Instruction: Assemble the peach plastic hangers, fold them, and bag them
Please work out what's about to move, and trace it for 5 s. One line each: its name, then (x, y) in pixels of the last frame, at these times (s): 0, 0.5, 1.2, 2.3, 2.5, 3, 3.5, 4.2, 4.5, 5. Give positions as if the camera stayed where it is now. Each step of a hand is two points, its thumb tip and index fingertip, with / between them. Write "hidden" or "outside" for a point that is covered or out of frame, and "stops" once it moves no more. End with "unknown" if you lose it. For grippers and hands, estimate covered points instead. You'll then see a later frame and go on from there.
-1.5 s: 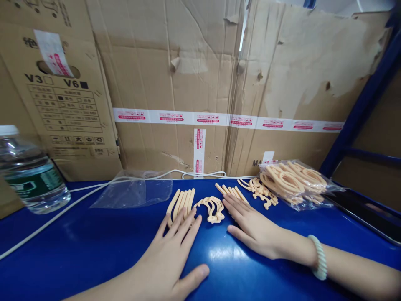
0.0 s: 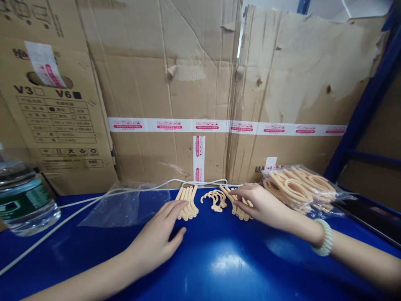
peach plastic hanger arm: (179, 196) (179, 196) (179, 196) (174, 196) (186, 195) (212, 214) (206, 215) (188, 220) (189, 225) (184, 241)
peach plastic hanger hook: (222, 196) (222, 196) (222, 196) (226, 191) (227, 191) (226, 197) (233, 200) (215, 233) (233, 210) (236, 214)
left hand: (184, 225)/(191, 203) (179, 223)/(187, 217) (173, 224)/(182, 220) (177, 216)/(184, 218) (183, 219)/(192, 220) (201, 215)/(201, 210) (205, 238)/(207, 225) (218, 239)/(212, 237) (214, 245)/(211, 239) (215, 247)/(211, 247)
right hand: (234, 199)/(228, 198) (228, 223)/(219, 217) (227, 219)/(219, 210) (237, 207)/(225, 190) (240, 208)/(227, 194) (240, 198)/(244, 198) (234, 203)/(229, 191) (217, 248)/(222, 252) (225, 234)/(228, 232) (221, 239)/(220, 237)

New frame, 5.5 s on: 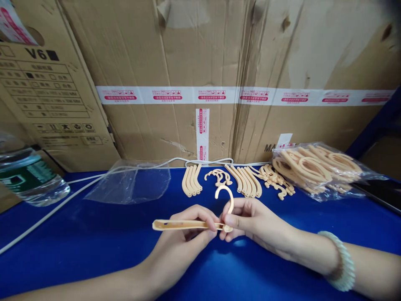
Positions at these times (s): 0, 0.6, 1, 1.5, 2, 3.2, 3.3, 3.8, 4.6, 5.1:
peach plastic hanger arm: (187, 225) (193, 222) (193, 219) (199, 203) (200, 206) (183, 202) (183, 203) (181, 204) (185, 209) (188, 208)
peach plastic hanger hook: (230, 196) (233, 198) (235, 199) (235, 202) (231, 202) (228, 190) (226, 190) (218, 192) (205, 209) (205, 207)
peach plastic hanger arm: (236, 177) (236, 177) (236, 177) (236, 177) (236, 177) (242, 172) (248, 172) (237, 174) (237, 200) (240, 200)
left hand: (218, 226)/(216, 234) (222, 235)/(217, 235) (225, 236)/(220, 236) (222, 230)/(211, 218) (226, 232)/(214, 221) (218, 216)/(216, 212) (217, 216)/(215, 212) (218, 219)/(211, 212) (219, 230)/(213, 225) (222, 233)/(214, 228)
right hand: (222, 220)/(224, 222) (220, 230)/(227, 224) (218, 229)/(230, 225) (218, 229)/(228, 228) (217, 236)/(224, 230) (247, 166)/(244, 168) (253, 160)/(252, 162) (240, 189)/(242, 185) (225, 224)/(222, 213) (223, 226)/(221, 218)

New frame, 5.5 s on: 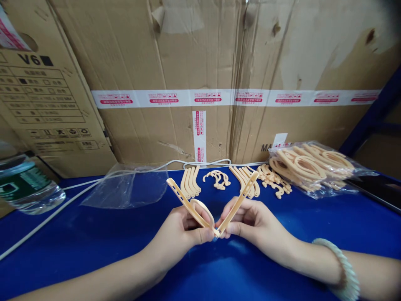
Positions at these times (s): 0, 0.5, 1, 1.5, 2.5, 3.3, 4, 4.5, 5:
peach plastic hanger arm: (189, 207) (190, 207) (186, 209) (180, 207) (205, 228) (200, 216) stops
peach plastic hanger hook: (205, 208) (206, 207) (213, 201) (203, 192) (227, 197) (221, 188) stops
peach plastic hanger arm: (239, 203) (240, 204) (240, 204) (248, 209) (255, 220) (248, 211) stops
left hand: (222, 235)/(210, 228) (221, 236)/(210, 226) (221, 235)/(208, 228) (215, 221)/(200, 218) (192, 232)/(201, 225) (183, 279)/(188, 244) (192, 260)/(192, 251) (219, 278)/(213, 278) (224, 270)/(212, 283)
right hand: (223, 229)/(224, 219) (221, 236)/(223, 224) (221, 240)/(224, 225) (232, 224)/(239, 215) (268, 215)/(261, 210) (266, 206)/(259, 205) (266, 209)/(260, 210) stops

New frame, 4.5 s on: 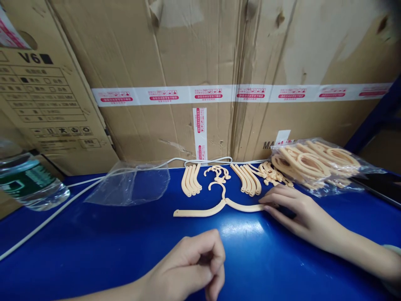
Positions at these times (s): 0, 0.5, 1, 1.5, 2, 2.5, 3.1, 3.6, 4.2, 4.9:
peach plastic hanger hook: (225, 171) (225, 171) (225, 171) (225, 171) (225, 171) (225, 171) (224, 172) (228, 156) (240, 200) (246, 192)
peach plastic hanger arm: (184, 183) (184, 183) (184, 183) (184, 183) (184, 183) (184, 183) (184, 183) (184, 183) (183, 182) (186, 175)
left hand: (219, 275)/(212, 275) (224, 268)/(212, 280) (239, 295)/outside (223, 286)/(204, 296) (181, 183)/(180, 194) (177, 184)/(181, 192) (176, 184)/(180, 192) (179, 187)/(183, 191) (175, 190)/(185, 194) (176, 193)/(194, 193)
right hand: (268, 207)/(260, 208) (268, 207)/(260, 207) (269, 206)/(260, 208) (268, 206)/(260, 207) (266, 202)/(255, 202) (233, 177)/(230, 177) (226, 178)/(223, 180) (235, 166)/(233, 167) (247, 233)/(244, 228) (248, 232)/(254, 224)

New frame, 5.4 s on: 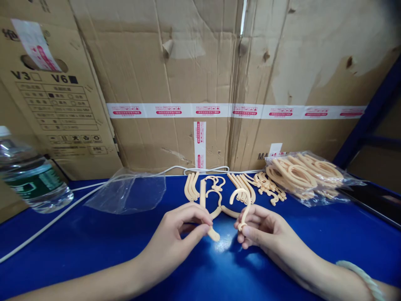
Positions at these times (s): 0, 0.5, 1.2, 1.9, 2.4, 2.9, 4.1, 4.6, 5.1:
peach plastic hanger hook: (246, 196) (265, 212) (250, 209) (241, 211) (242, 212) (244, 214) (225, 208) (224, 206) (224, 204)
peach plastic hanger arm: (203, 207) (194, 208) (196, 238) (195, 250) (196, 247) (198, 245) (194, 221) (194, 221) (192, 218)
left hand: (210, 223)/(211, 230) (206, 222)/(188, 212) (217, 245)/(204, 249) (216, 252)/(205, 260) (218, 253)/(205, 260) (218, 253)/(205, 258) (223, 250)/(206, 231) (222, 244)/(207, 230) (221, 240)/(207, 228)
right hand: (240, 230)/(241, 227) (238, 235)/(243, 234) (236, 242)/(235, 242) (232, 248)/(237, 242) (228, 253)/(235, 244) (227, 252)/(236, 244) (244, 203)/(236, 199) (242, 200)/(234, 198) (252, 194)/(243, 191)

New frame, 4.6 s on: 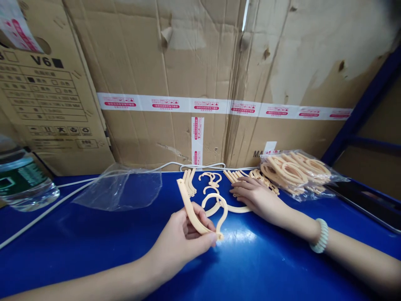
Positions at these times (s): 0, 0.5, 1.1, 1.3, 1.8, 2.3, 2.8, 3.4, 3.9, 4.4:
peach plastic hanger hook: (222, 201) (222, 200) (220, 203) (218, 210) (216, 226) (215, 228) (220, 225) (221, 198) stops
peach plastic hanger arm: (192, 217) (190, 213) (190, 212) (188, 213) (194, 217) (193, 220) (191, 222) (185, 216) (193, 222) (199, 225)
peach plastic hanger arm: (234, 182) (239, 182) (234, 198) (249, 203) (249, 213) (251, 218) (253, 222) (249, 218) (246, 223) (247, 219)
left hand: (220, 238)/(205, 225) (219, 235)/(205, 223) (219, 233)/(201, 221) (220, 236)/(202, 223) (222, 243)/(206, 229) (224, 246)/(205, 233) (222, 244)/(202, 234) (216, 230)/(196, 223) (189, 203)/(175, 198) (212, 264)/(226, 240)
right hand: (238, 195)/(230, 194) (249, 189)/(240, 187) (242, 216)/(239, 195) (234, 226)/(231, 209) (230, 238)/(229, 229) (228, 246)/(231, 239) (228, 252)/(234, 241) (237, 242)/(237, 229) (258, 218)/(259, 219) (255, 220)/(253, 214)

